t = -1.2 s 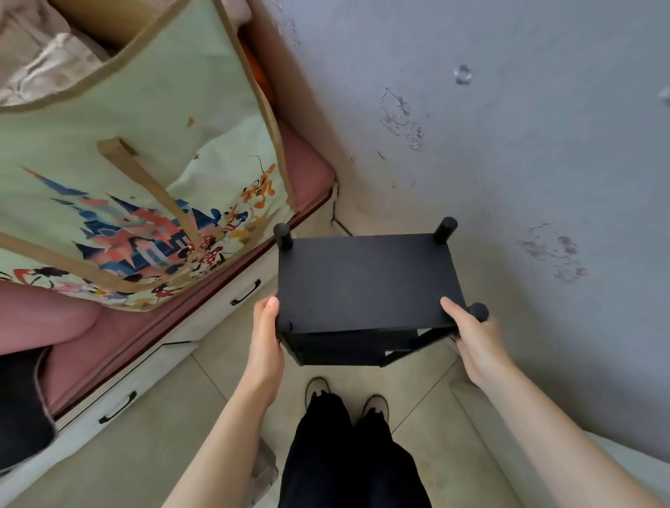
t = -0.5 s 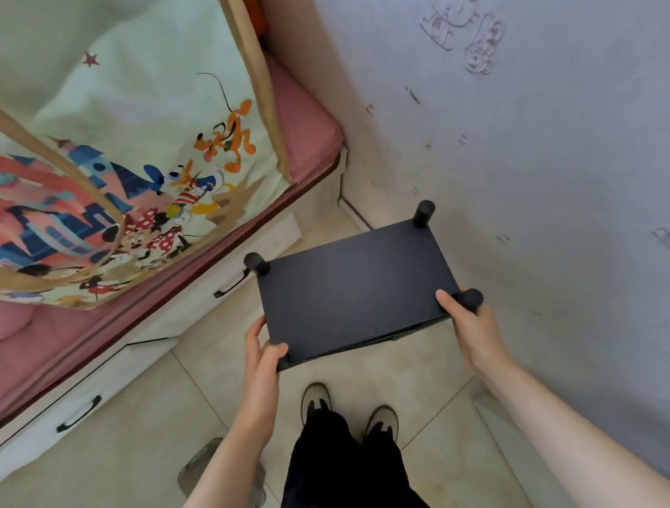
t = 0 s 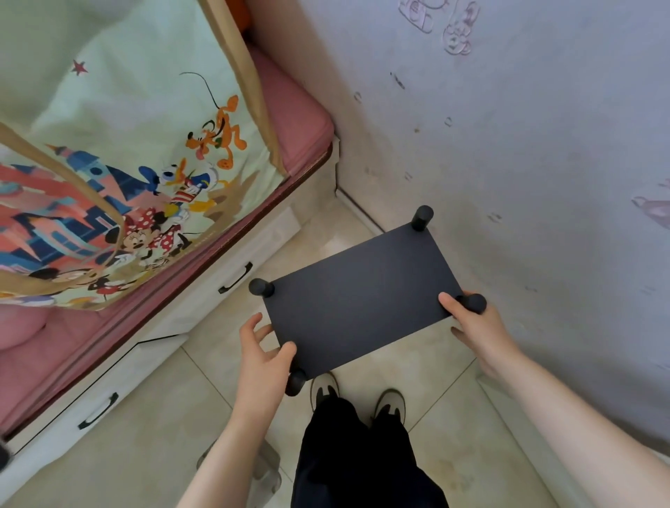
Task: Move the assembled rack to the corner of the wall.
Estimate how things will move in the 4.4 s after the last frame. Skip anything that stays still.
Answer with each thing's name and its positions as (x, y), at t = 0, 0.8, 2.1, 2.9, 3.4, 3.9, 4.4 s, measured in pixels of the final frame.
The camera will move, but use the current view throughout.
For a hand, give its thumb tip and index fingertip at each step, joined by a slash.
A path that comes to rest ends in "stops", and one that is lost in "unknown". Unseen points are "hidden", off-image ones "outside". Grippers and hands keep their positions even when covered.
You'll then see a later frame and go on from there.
black tiered rack: (360, 300) (365, 302) (377, 288) (372, 288) (375, 232) (371, 187) (367, 189)
left hand: (286, 343)/(260, 312) (348, 274)/(337, 257) (357, 246)/(348, 199) (365, 228)/(346, 195) (354, 184)/(326, 164) (346, 146)/(316, 135) (349, 143)/(318, 128)
right hand: (441, 294)/(444, 296) (441, 278)/(438, 273) (456, 297)/(446, 310) (463, 360)/(420, 347) (446, 272)/(443, 267) (434, 213)/(437, 210) (432, 212)/(436, 222)

